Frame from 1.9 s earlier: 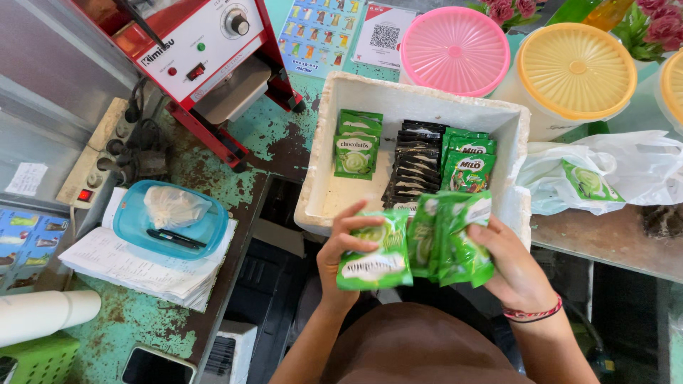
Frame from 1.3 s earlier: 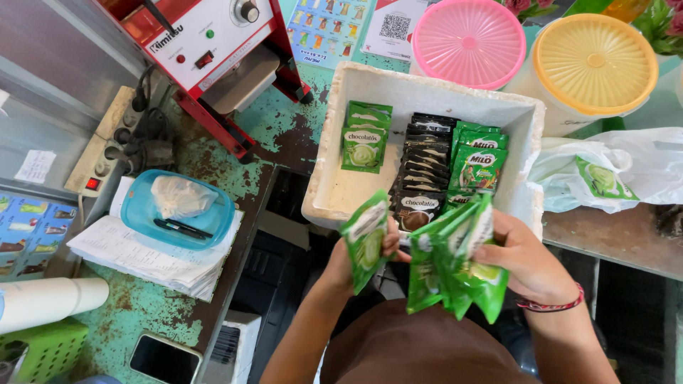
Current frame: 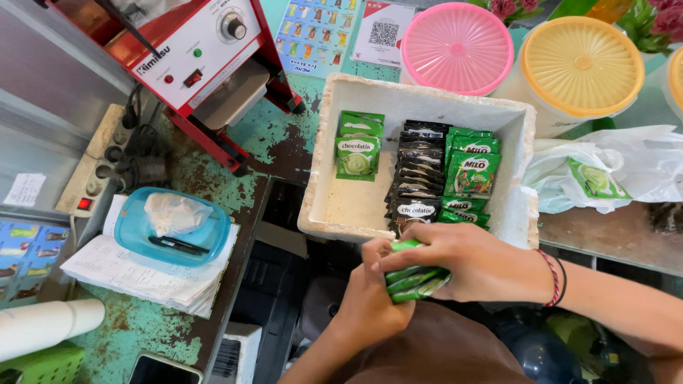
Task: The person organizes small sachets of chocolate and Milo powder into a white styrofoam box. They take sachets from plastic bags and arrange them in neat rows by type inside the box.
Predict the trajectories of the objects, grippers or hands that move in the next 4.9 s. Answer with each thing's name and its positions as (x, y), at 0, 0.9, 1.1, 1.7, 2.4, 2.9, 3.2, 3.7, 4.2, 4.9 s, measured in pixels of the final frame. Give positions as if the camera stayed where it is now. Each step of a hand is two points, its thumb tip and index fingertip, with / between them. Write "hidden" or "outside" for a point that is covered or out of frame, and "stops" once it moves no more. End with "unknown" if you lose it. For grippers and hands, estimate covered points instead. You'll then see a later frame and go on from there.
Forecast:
first bunch of green Chocolatos sachets: (414, 273) (348, 174) (352, 168) (346, 169) (351, 164) (367, 163) stops
second bunch of green Chocolatos sachets: (597, 180) (597, 180) (597, 180) (597, 180) (597, 180) (574, 160) (589, 180) (548, 210) (529, 211) (534, 199)
left hand: (406, 288)/(408, 251) (349, 219)/(329, 193) (349, 219)/(329, 194) (350, 219)/(334, 193) (349, 218)/(335, 193) (361, 212)/(330, 191) (491, 214)/(467, 185) (523, 202)/(524, 182) (517, 200)/(518, 184) (518, 194)/(512, 177)
right hand: (423, 299)/(380, 264) (355, 182)/(343, 150) (355, 213)/(344, 209) (342, 182)/(354, 126) (340, 206)/(325, 196) (566, 158)/(581, 157) (597, 188)/(606, 175) (591, 247)/(579, 227) (564, 180)/(563, 166) (592, 204)/(593, 175)

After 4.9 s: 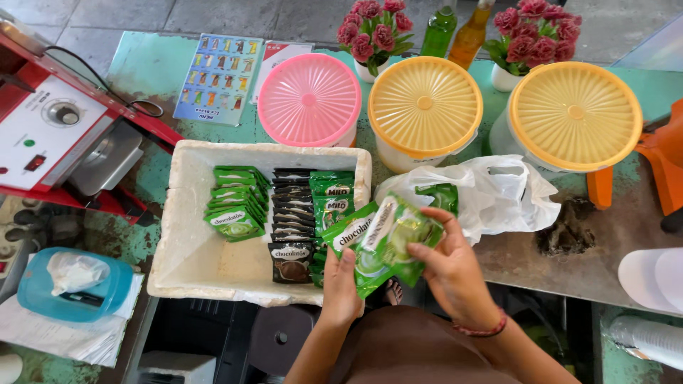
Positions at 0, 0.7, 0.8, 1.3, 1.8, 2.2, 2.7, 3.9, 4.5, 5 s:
second bunch of green Chocolatos sachets: (363, 247) (321, 263) (320, 260) (348, 253) (341, 250) (358, 267) (351, 271) (366, 268) (344, 259) (349, 253)
left hand: (348, 244)/(352, 222) (308, 272)/(322, 233) (305, 273)/(319, 223) (340, 240)/(353, 213) (357, 262)/(347, 236) (336, 255)/(350, 220) (335, 292)/(353, 231) (348, 259)/(379, 246) (336, 273)/(349, 241) (352, 276)/(353, 242)
right hand: (411, 249)/(418, 214) (424, 193)/(427, 182) (433, 191)/(439, 182) (410, 223)/(406, 214) (412, 229)/(409, 223) (403, 242)/(397, 236) (403, 203)/(393, 195) (411, 273)/(441, 265) (407, 254)/(423, 196) (358, 311)/(345, 295)

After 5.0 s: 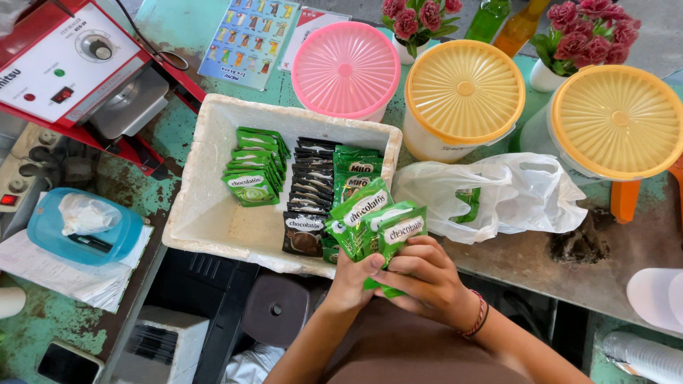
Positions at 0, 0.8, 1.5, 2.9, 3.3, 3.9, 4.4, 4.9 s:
second bunch of green Chocolatos sachets: (377, 233) (391, 239) (332, 238) (384, 241) (379, 238) (382, 241) (379, 235) (384, 233)
left hand: (378, 255)/(383, 223) (411, 273)/(399, 208) (328, 256)/(355, 211) (363, 262)/(387, 224) (356, 257)/(394, 229) (361, 255)/(402, 237) (366, 249)/(380, 223) (371, 249)/(392, 224)
right hand: (382, 289)/(374, 271) (398, 232)/(410, 201) (442, 228)/(451, 209) (413, 292)/(416, 280) (457, 267)/(449, 257) (419, 278)/(408, 265) (480, 225)/(458, 231) (454, 230)/(452, 227)

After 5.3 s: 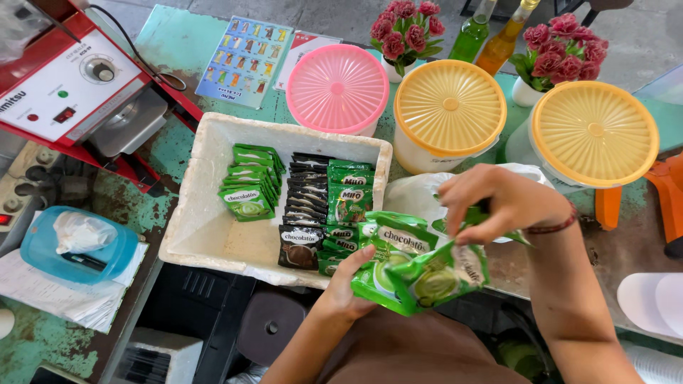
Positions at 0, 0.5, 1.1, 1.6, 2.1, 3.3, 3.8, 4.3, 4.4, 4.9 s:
second bunch of green Chocolatos sachets: (397, 261) (398, 268) (363, 245) (327, 244) (269, 236) (209, 223) (196, 221) (204, 212) (207, 214) (189, 220)
left hand: (372, 244)/(403, 239) (367, 246)/(429, 237) (345, 248)/(369, 223) (342, 268)/(324, 209) (296, 274)/(245, 211) (118, 255)/(125, 215) (199, 248)/(180, 225) stops
right hand: (461, 247)/(459, 237) (392, 188)/(380, 165) (434, 236)/(439, 210) (370, 275)/(373, 207) (322, 268)/(328, 197) (238, 240)/(234, 191) (228, 241)/(209, 188) (210, 236)/(205, 220) (213, 236)/(212, 219) (232, 217)/(225, 186)

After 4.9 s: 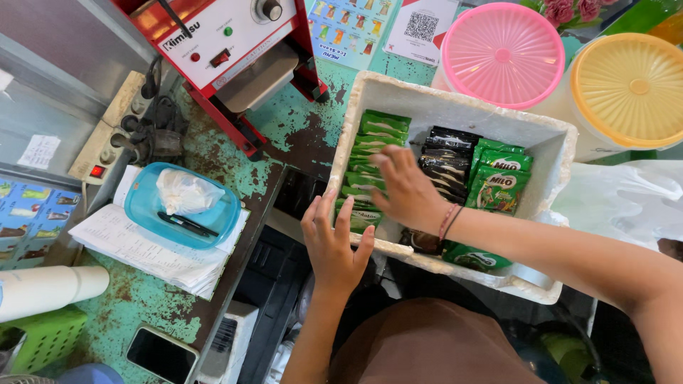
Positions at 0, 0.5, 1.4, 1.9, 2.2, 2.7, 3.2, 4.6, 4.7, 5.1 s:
third bunch of green Chocolatos sachets: hidden hidden hidden hidden hidden outside hidden (647, 229) (640, 240) (680, 237)
left hand: (370, 226)/(351, 199) (372, 226)/(353, 199) (366, 220)/(350, 194) (363, 219)/(346, 196) (380, 214)/(357, 193) (440, 272)/(403, 244) (552, 329)/(520, 296) (621, 294)/(630, 274) (651, 276)/(676, 248) (602, 232)/(594, 204)
right hand: (378, 195)/(377, 161) (394, 177)/(396, 165) (376, 227)/(354, 218) outside (680, 309)/(619, 288) outside (555, 221)/(558, 207) (667, 216)/(675, 206) (662, 223)/(665, 211) outside

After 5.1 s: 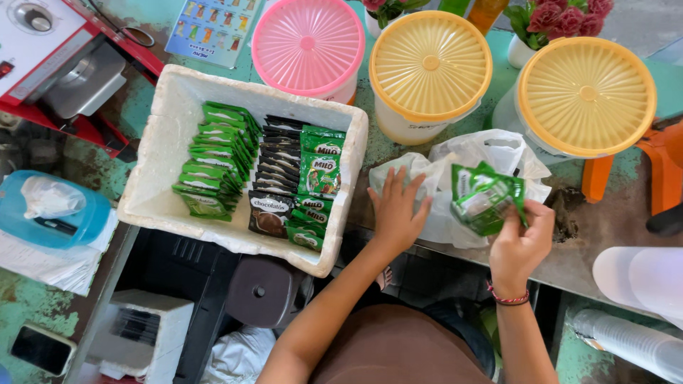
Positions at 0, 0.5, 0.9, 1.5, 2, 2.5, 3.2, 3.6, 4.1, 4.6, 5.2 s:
third bunch of green Chocolatos sachets: (486, 198) (413, 227) (322, 223) (231, 251) (214, 258) (138, 269) (168, 271) (162, 255) (141, 267) (150, 278) (165, 275)
green Chocolatos sachet: hidden hidden (386, 169) (194, 265) (188, 263) (168, 219) hidden hidden (165, 210) (165, 210) hidden
green Chocolatos sachet: hidden hidden hidden hidden hidden (115, 257) (109, 235) (118, 210) (170, 166) (190, 225) (190, 224)
left hand: (429, 203)/(421, 176) (381, 231)/(405, 204) (308, 238)/(325, 218) (222, 262)/(237, 242) (189, 256)/(205, 236) (91, 277)/(113, 254) (130, 267)/(139, 242) (135, 255)/(133, 234) (125, 264)/(116, 242) (140, 277)/(136, 266) (148, 276)/(147, 266)
right hand: (510, 206)/(515, 203) (449, 209)/(449, 192) (412, 179)/(412, 161) (203, 246)/(201, 222) (189, 250)/(200, 231) (178, 231)/(174, 214) (112, 237)/(112, 206) (126, 210)/(105, 175) (180, 165)/(181, 150) (198, 232)/(203, 224) (198, 230)/(196, 226)

